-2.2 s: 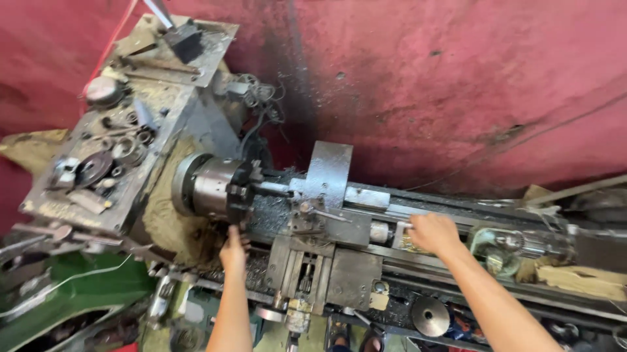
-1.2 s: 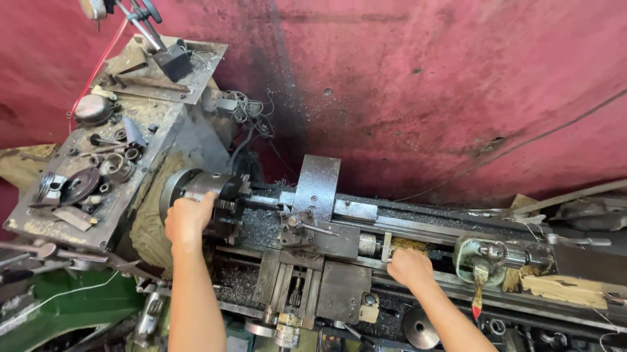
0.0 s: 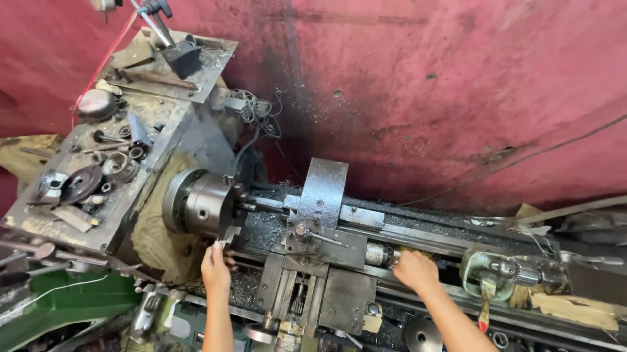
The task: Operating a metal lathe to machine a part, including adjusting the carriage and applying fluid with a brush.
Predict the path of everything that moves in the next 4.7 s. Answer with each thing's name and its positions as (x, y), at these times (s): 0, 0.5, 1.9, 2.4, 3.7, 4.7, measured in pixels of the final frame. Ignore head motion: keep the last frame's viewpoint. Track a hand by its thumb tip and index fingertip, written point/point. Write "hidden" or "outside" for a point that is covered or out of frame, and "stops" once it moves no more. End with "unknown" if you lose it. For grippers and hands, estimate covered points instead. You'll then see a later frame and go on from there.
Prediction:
left hand: (216, 245)/(226, 246) (234, 242)/(241, 245) (230, 244)/(238, 247) (210, 253)/(222, 254) (225, 248)/(235, 248) (214, 216)/(215, 229)

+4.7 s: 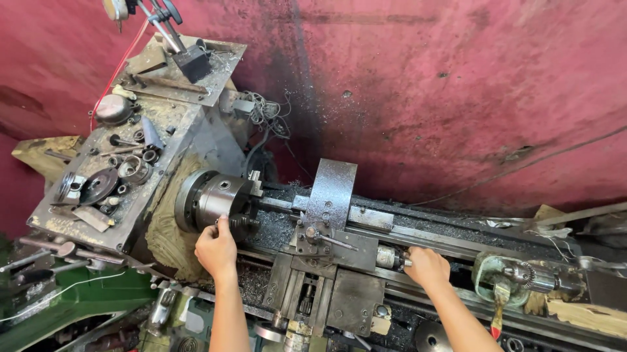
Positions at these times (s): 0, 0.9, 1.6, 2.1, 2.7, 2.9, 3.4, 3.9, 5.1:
left hand: (224, 216)/(225, 228) (220, 221)/(225, 234) (233, 260)/(241, 262) (219, 212)/(213, 226) (225, 213)/(224, 226) (224, 223)/(226, 235) (236, 248)/(246, 255) (222, 212)/(215, 227) (222, 232)/(226, 240)
right hand: (407, 265)/(410, 259) (406, 268)/(411, 259) (414, 263)/(415, 261) (416, 258)/(420, 258) (412, 267)/(414, 268) (417, 253)/(416, 257) (424, 274)/(422, 277) (411, 267)/(414, 266) (421, 279)/(422, 279)

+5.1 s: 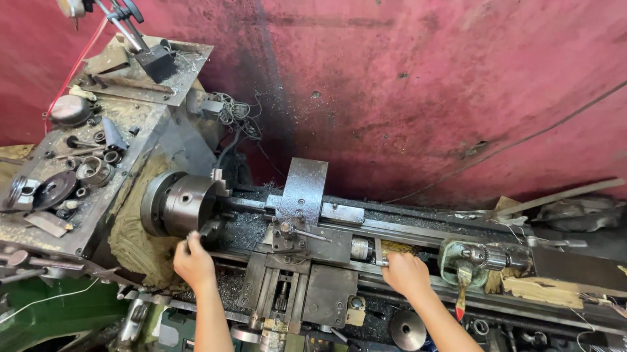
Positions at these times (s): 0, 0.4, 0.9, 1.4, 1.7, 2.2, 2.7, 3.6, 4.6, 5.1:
left hand: (192, 234)/(196, 243) (213, 246)/(223, 249) (177, 233)/(186, 247) (183, 229)/(194, 245) (182, 231)/(191, 244) (182, 232)/(191, 244) (182, 232)/(191, 244) (182, 231)/(192, 248) stops
right hand: (390, 268)/(392, 269) (390, 264)/(390, 265) (395, 246)/(390, 242) (390, 269)/(393, 270) (393, 273)/(393, 272) (394, 249)/(389, 249) (402, 264)/(394, 260) (394, 271)/(389, 261) (388, 249)/(389, 249) (399, 248)/(394, 243)

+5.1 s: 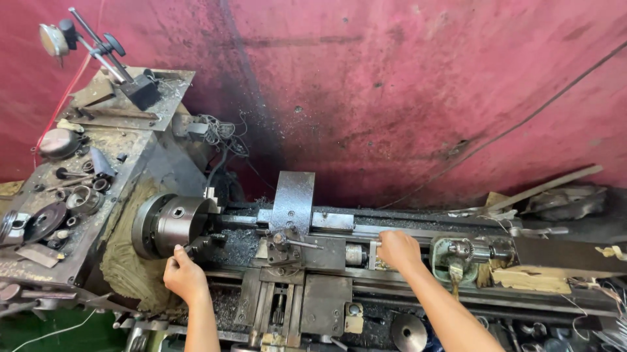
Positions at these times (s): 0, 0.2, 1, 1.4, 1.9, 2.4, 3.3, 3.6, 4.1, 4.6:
right hand: (390, 248)/(385, 245) (388, 261)/(386, 262) (378, 246)/(380, 245) (389, 250)/(386, 245) (386, 271)/(389, 271) (385, 261)/(382, 257) (394, 257)/(389, 257) (391, 264)/(392, 245) (458, 321)/(483, 314) (449, 298)/(458, 299)

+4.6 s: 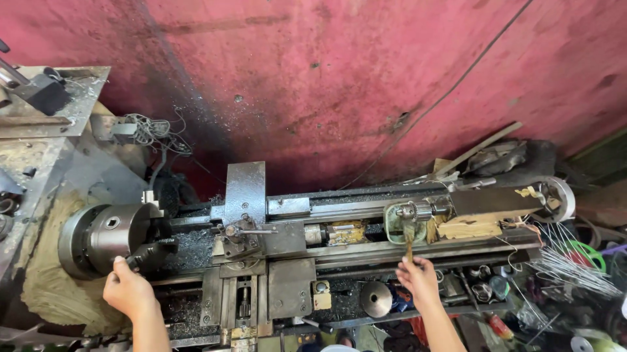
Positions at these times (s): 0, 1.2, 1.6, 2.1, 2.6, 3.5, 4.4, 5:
paintbrush with red-tipped handle: (409, 249) (330, 275) (304, 271) (321, 267) (351, 266) (291, 214) (292, 222) (301, 235)
left hand: (117, 260)/(134, 271) (119, 288)/(134, 293) outside (238, 345)/outside (247, 277)/(241, 264) (252, 255)/(255, 223) stops
right hand: (404, 259)/(412, 259) (337, 277)/(334, 271) (314, 269)/(311, 266) (333, 269)/(331, 263) (367, 268)/(363, 260) (304, 207)/(300, 212) (295, 217)/(294, 220) (311, 231)/(309, 231)

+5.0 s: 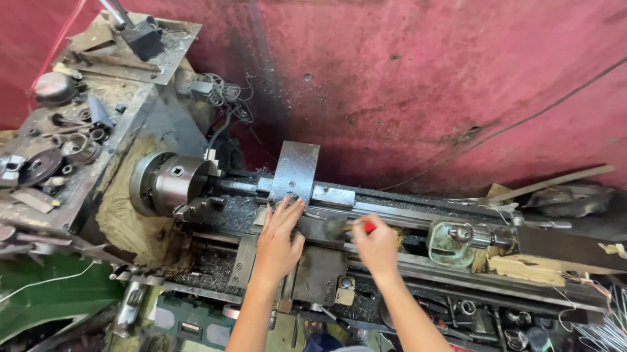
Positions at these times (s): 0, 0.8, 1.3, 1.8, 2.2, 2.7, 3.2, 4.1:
paintbrush with red-tipped handle: (351, 227) (342, 242) (342, 256) (337, 235) (324, 235) (338, 232) (323, 265) (344, 254)
right hand: (356, 224)/(354, 224) (348, 241)/(345, 240) (338, 265)/(341, 254) (332, 247)/(333, 234) (323, 241)/(323, 230) (335, 246)/(337, 230) (324, 272)/(325, 258) (342, 265)/(341, 253)

